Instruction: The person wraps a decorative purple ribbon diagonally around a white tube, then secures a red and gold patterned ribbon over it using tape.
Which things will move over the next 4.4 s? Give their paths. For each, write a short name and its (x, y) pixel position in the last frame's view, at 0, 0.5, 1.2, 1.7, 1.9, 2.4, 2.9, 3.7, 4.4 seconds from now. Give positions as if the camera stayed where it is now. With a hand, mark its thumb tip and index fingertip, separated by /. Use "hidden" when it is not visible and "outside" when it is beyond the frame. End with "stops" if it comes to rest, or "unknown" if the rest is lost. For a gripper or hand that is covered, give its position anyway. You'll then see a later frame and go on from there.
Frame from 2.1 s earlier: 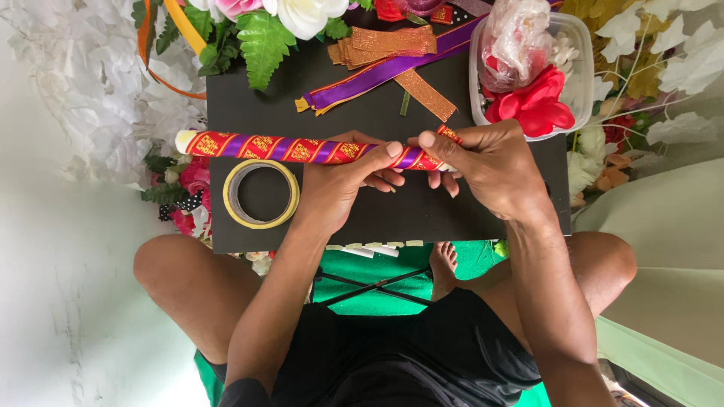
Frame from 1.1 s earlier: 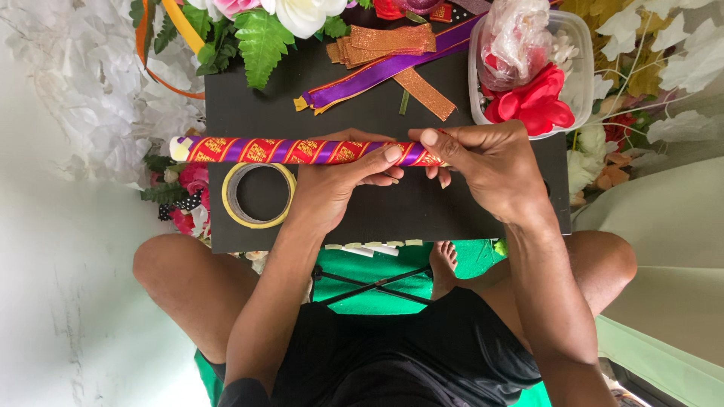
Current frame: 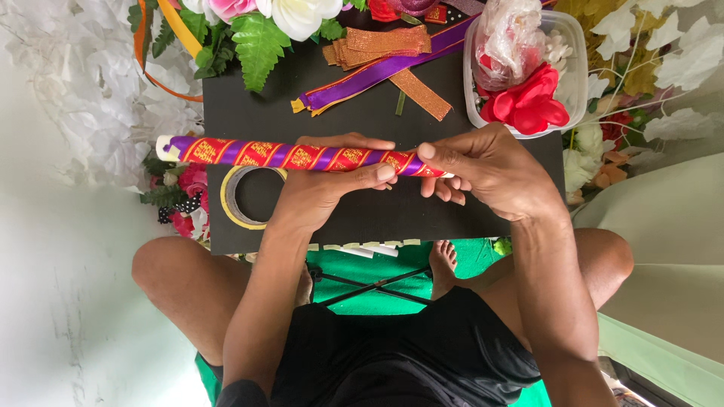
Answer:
white tube wrapped in purple and red-gold ribbon: (303, 157) (304, 159) (300, 196) (300, 198) (292, 198) (293, 187) (308, 194) (315, 194) (317, 189)
left hand: (395, 178)/(390, 146) (415, 188)/(389, 155) (394, 201)/(379, 181) (396, 198)/(381, 183) (389, 197)/(372, 185) (390, 187)/(372, 171) (411, 202)/(389, 177) (417, 204)/(396, 187) (418, 203)/(397, 183)
right hand: (418, 152)/(410, 165) (408, 167)/(398, 152) (396, 177)/(386, 170) (397, 168)/(388, 181) (417, 148)/(396, 144) (415, 256)/(414, 252) (422, 239)/(418, 243) (441, 185)/(451, 183) (432, 184)/(444, 179)

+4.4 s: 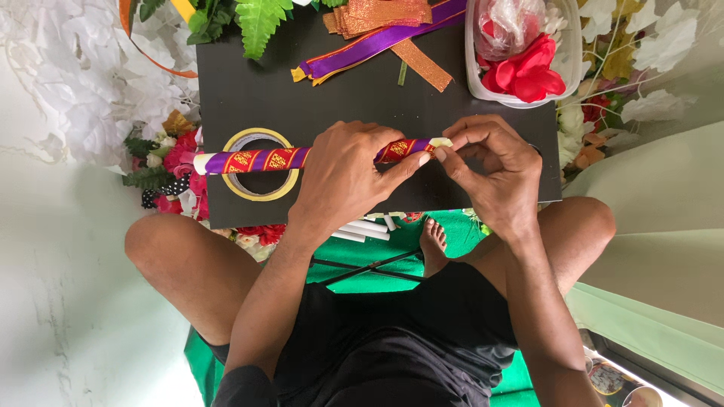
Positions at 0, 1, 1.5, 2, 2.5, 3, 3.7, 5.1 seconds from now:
white tube wrapped in purple and red-gold ribbon: (322, 156) (339, 151) (334, 149) (335, 156) (342, 163) (353, 182) (333, 182) (321, 169)
copper glitter ribbon strip: (421, 63) (421, 63) (421, 63) (421, 63) (421, 63) (421, 63) (421, 63) (420, 109)
left hand: (427, 165)/(403, 149) (445, 158)/(422, 134) (439, 154)/(418, 131) (438, 160)/(414, 138) (450, 175)/(430, 149) (447, 175)/(425, 149) (340, 88)/(389, 116) (319, 74)/(369, 101)
right hand: (437, 150)/(449, 144) (468, 138)/(464, 134) (471, 132)/(454, 130) (456, 150)/(456, 125) (488, 140)/(469, 146) (470, 146)/(455, 146) (441, 92)/(439, 76) (449, 125)/(445, 114)

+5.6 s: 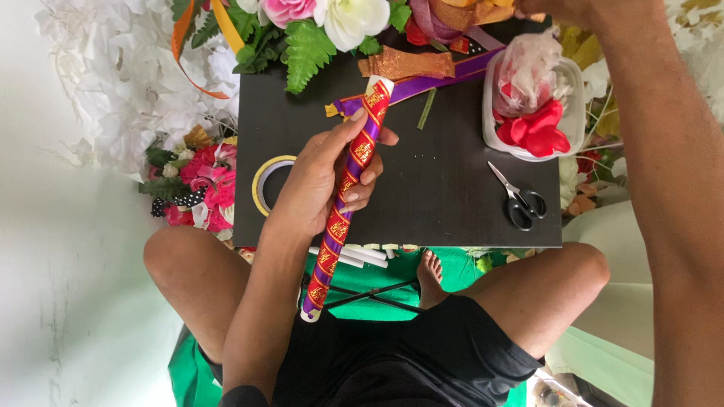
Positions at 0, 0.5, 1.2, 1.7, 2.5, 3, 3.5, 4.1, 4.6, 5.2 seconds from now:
white tube wrapped in purple and red-gold ribbon: (345, 199) (337, 189) (340, 194) (345, 198) (376, 207) (371, 203) (371, 208) (367, 205) (355, 201) (344, 203)
copper glitter ribbon strip: (459, 101) (478, 50) stops
copper glitter ribbon strip: hidden hidden (392, 63) (407, 65) (467, 189) (458, 177) (460, 181) (460, 188) (448, 187) (439, 169)
left hand: (362, 112)/(395, 144) (348, 106)/(385, 133) (355, 110)/(389, 138) (365, 111)/(397, 142) (436, 172)/(422, 188) (441, 171)/(420, 180) (448, 182)/(426, 177) (450, 182)/(422, 179) (441, 176)/(398, 193) (431, 175)/(387, 190)

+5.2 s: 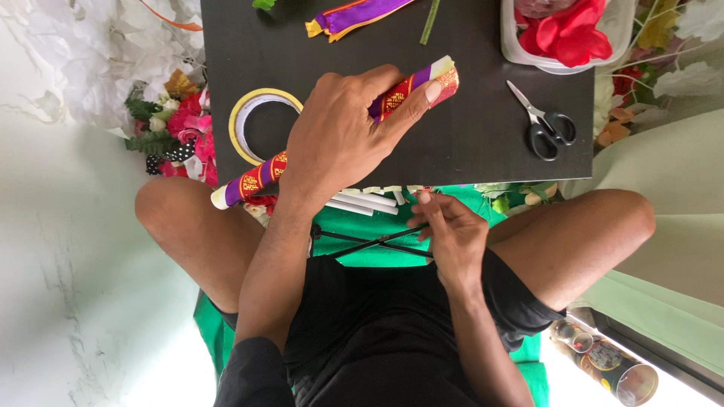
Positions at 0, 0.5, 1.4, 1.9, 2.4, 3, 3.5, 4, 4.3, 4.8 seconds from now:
white tube wrapped in purple and red-gold ribbon: (335, 136) (335, 143) (334, 152) (335, 152) (335, 151) (340, 149) (339, 149) (341, 148) (341, 147) (350, 137)
copper glitter ribbon strip: (448, 85) (454, 99) (460, 132) (463, 133) (462, 128) (467, 122) (461, 132) (467, 106) (459, 122) (462, 102)
left hand: (437, 91)/(385, 117) (441, 104)/(392, 127) (452, 135)/(388, 154) (453, 137)/(394, 154) (454, 133)/(393, 150) (455, 132)/(404, 138) (455, 128)/(406, 129) (455, 122)/(407, 119) (452, 119)/(407, 117) (450, 100)/(406, 115)
right hand: (425, 194)/(418, 204) (421, 189)/(417, 194) (465, 128)/(458, 114) (470, 135)/(468, 114) (469, 126)/(462, 112) (473, 124)/(464, 97) (467, 110)/(451, 94) (463, 86)/(445, 82) (459, 86)/(447, 93) (461, 93)/(441, 76)

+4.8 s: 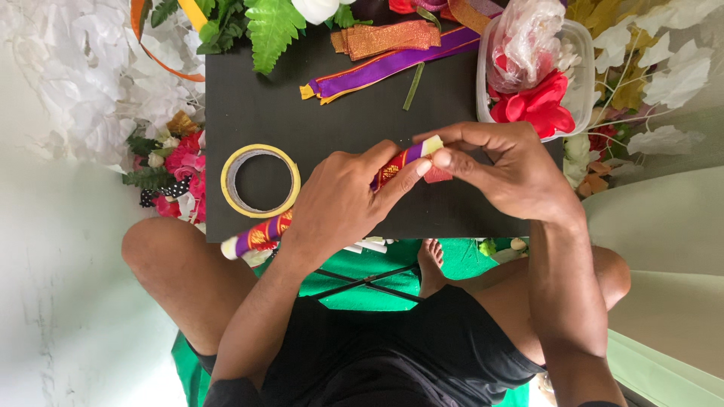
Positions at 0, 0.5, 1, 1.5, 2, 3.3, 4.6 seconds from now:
white tube wrapped in purple and red-gold ribbon: (333, 197) (369, 197) (372, 205) (373, 208) (379, 214) (376, 222) (367, 213)
copper glitter ribbon strip: (437, 170) (431, 144) (430, 144) (432, 142) (433, 143) (426, 143) (426, 136)
left hand: (423, 170)/(386, 177) (419, 140)/(410, 183) (418, 129)/(406, 190) (416, 125)/(406, 192) (412, 128)/(421, 202) (400, 124)/(398, 194) (397, 123)/(406, 182)
right hand: (434, 164)/(418, 146) (436, 147)/(438, 152) (431, 152)/(438, 152) (433, 149)/(440, 156) (428, 149)/(422, 144) (428, 147)/(432, 159) (431, 143)/(433, 153)

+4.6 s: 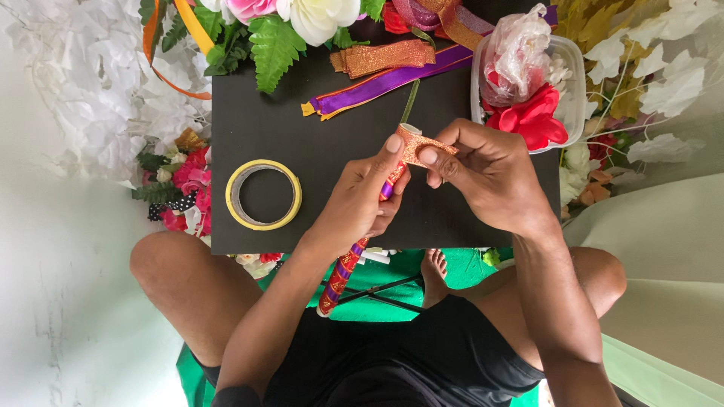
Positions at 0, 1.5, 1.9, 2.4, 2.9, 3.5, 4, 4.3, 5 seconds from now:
white tube wrapped in purple and red-gold ribbon: (364, 224) (379, 225) (372, 223) (373, 227) (375, 232) (374, 236) stops
left hand: (391, 138)/(402, 193) (400, 142)/(419, 199) (391, 138)/(406, 197) (383, 133)/(398, 197) (386, 137)/(397, 201) (386, 139)/(395, 199) (390, 140)/(393, 198) (394, 138)/(412, 206) (401, 145)/(408, 204)
right hand: (425, 156)/(428, 165) (416, 157)/(409, 154) (418, 153)/(421, 160) (419, 153)/(425, 165) (419, 156)/(426, 170) (417, 154)/(425, 171) (415, 154)/(404, 138) (420, 157)/(417, 159) (419, 156)/(424, 163)

